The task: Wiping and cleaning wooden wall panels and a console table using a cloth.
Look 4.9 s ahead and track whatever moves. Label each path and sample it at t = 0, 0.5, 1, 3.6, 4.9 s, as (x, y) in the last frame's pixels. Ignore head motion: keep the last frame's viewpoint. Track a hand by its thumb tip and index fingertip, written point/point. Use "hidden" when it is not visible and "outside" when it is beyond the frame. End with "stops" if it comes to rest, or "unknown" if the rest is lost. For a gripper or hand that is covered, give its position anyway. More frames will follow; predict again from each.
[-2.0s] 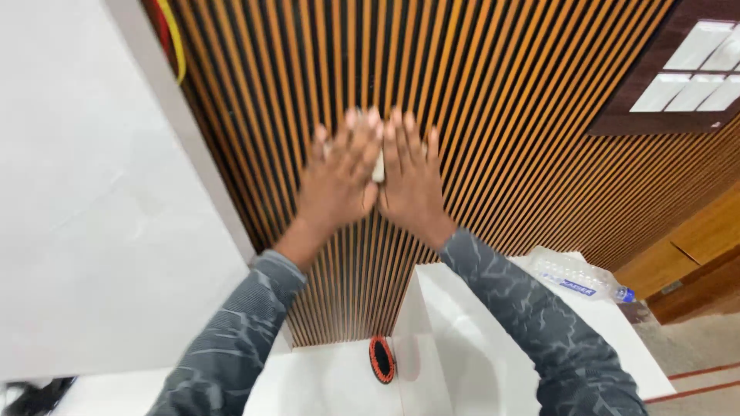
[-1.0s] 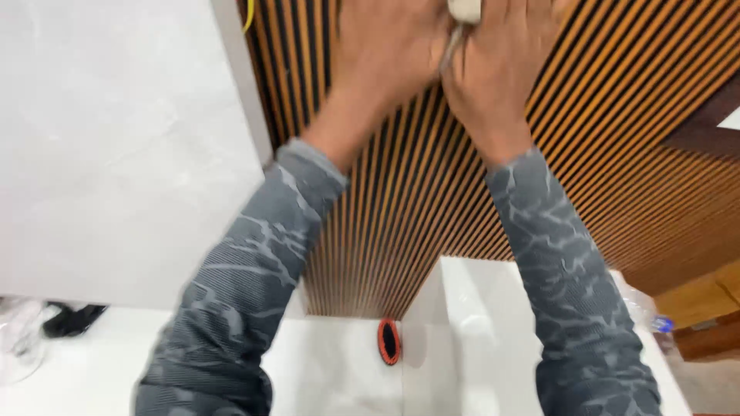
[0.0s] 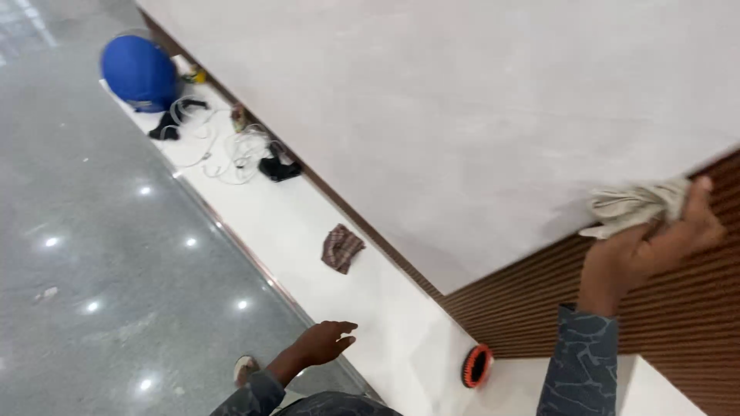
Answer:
off-white cleaning cloth: (638, 206) (487, 193) (383, 119) outside outside
left hand: (354, 343)/(356, 330) (163, 310)/(167, 305) (135, 250)/(144, 246) outside outside
right hand: (661, 208)/(702, 179) (497, 191)/(514, 194) (398, 84)/(408, 84) outside outside

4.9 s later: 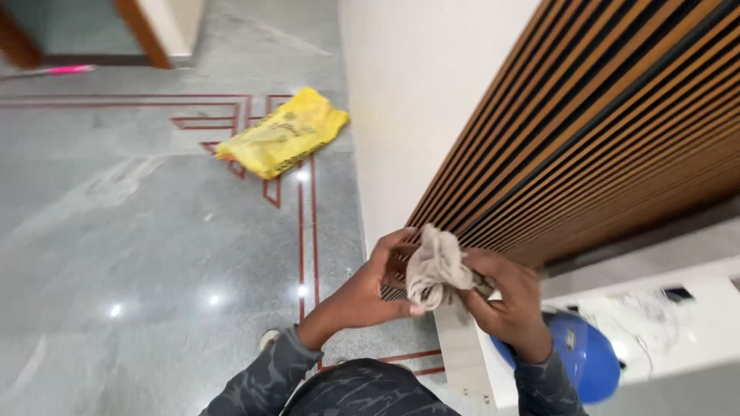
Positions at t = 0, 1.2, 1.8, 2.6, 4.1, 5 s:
off-white cleaning cloth: (437, 269) (428, 235) (573, 153) (425, 278) (434, 259) (443, 227)
left hand: (421, 312)/(410, 230) (405, 234)/(424, 226) (522, 150)/(568, 120) (405, 271)/(417, 257) (424, 246)/(419, 238) (444, 236)/(438, 214)
right hand: (459, 282)/(466, 259) (445, 264)/(441, 240) (595, 195)/(622, 167) (437, 294)/(451, 277) (458, 276)/(463, 272) (455, 251)/(460, 239)

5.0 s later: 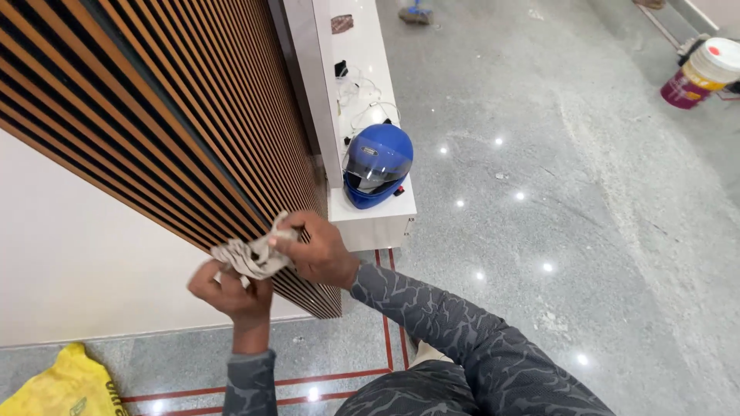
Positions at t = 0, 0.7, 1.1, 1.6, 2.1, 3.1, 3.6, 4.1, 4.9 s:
off-white cleaning cloth: (254, 255) (226, 237) (218, 248) (285, 279) (182, 173) (253, 248) (223, 219) (293, 291) (194, 201)
left hand: (265, 254)/(238, 258) (200, 247)/(191, 261) (187, 266)/(167, 279) (276, 292)/(264, 285) (160, 193)/(151, 177) (241, 261)/(238, 255) (219, 228)/(200, 232) (268, 287)/(276, 297) (175, 228)/(159, 215)
right hand: (282, 247)/(270, 242) (278, 219)/(264, 214) (262, 225)/(257, 219) (305, 269)/(303, 263) (257, 156)/(220, 143) (290, 228)/(283, 229) (267, 208)/(250, 194) (321, 276)/(313, 268) (246, 186)/(229, 180)

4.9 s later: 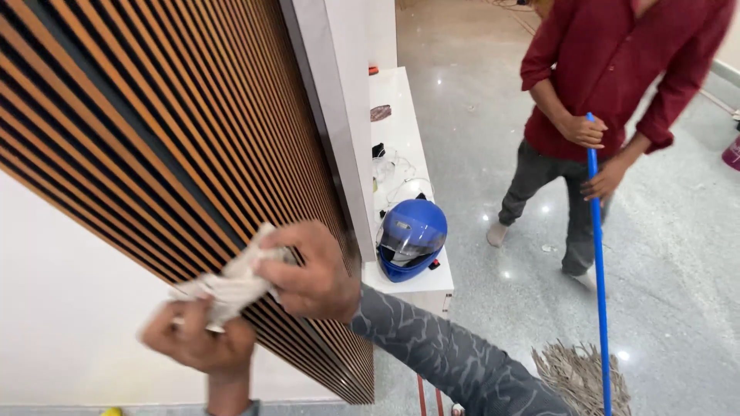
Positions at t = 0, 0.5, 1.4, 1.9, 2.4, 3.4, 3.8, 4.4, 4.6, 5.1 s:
off-white cleaning cloth: (235, 287) (209, 256) (228, 283) (246, 298) (299, 353) (289, 270) (268, 259) (298, 286) (259, 262) (314, 323)
left hand: (217, 309)/(205, 298) (181, 285)/(167, 253) (203, 292)/(190, 285) (233, 309)/(222, 313) (284, 367)/(282, 359) (294, 317)/(293, 297) (269, 291)/(262, 275) (290, 327)/(293, 315) (243, 324)/(243, 310) (302, 361)/(310, 339)
right hand: (278, 275)/(264, 271) (279, 236)/(255, 225) (292, 268)/(271, 258) (280, 294)/(278, 284) (329, 339)/(324, 333) (293, 258)/(298, 228) (296, 231)/(294, 216) (305, 271)/(308, 251) (278, 226)/(280, 208) (325, 305)/(323, 293)

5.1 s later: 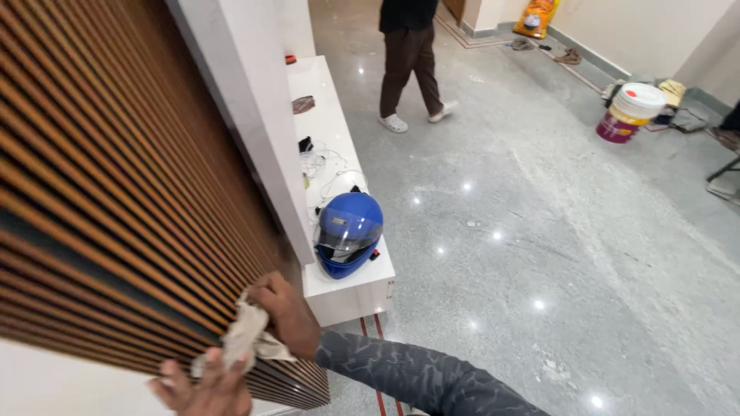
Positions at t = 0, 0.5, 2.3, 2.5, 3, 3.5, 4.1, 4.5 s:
off-white cleaning cloth: (245, 333) (104, 324) (224, 374) (219, 373) (144, 327) (151, 359) (214, 382) (174, 370)
left hand: (236, 376)/(242, 351) (97, 335)/(66, 317) (223, 396)/(217, 390) (194, 392)/(188, 384) (109, 351)/(102, 332) (114, 386)/(111, 367) (188, 390)/(187, 378) (141, 367)/(139, 367)
right hand: (255, 312)/(251, 300) (192, 301)/(159, 303) (257, 372)/(246, 367) (266, 358)/(249, 354) (187, 318)/(173, 317) (195, 353)/(177, 351) (252, 370)/(225, 371) (233, 352)/(197, 360)

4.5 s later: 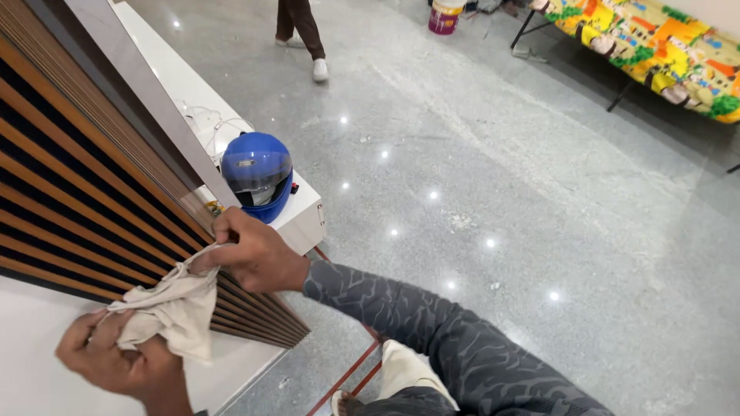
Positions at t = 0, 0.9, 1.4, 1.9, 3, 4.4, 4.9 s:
off-white cleaning cloth: (176, 303) (237, 323) (275, 334) (287, 348) (299, 342) (304, 330) (309, 339)
left hand: (134, 325)/(133, 321) (221, 341)/(207, 341) (263, 344)/(254, 347) (278, 357)/(270, 352) (297, 351)/(285, 352) (302, 338)/(300, 331) (312, 343)/(311, 339)
right hand: (226, 261)/(198, 273) (266, 301)/(250, 302) (286, 317)/(282, 322) (299, 330)/(292, 333) (306, 333)/(307, 325) (307, 317)/(299, 310) (306, 320)/(302, 320)

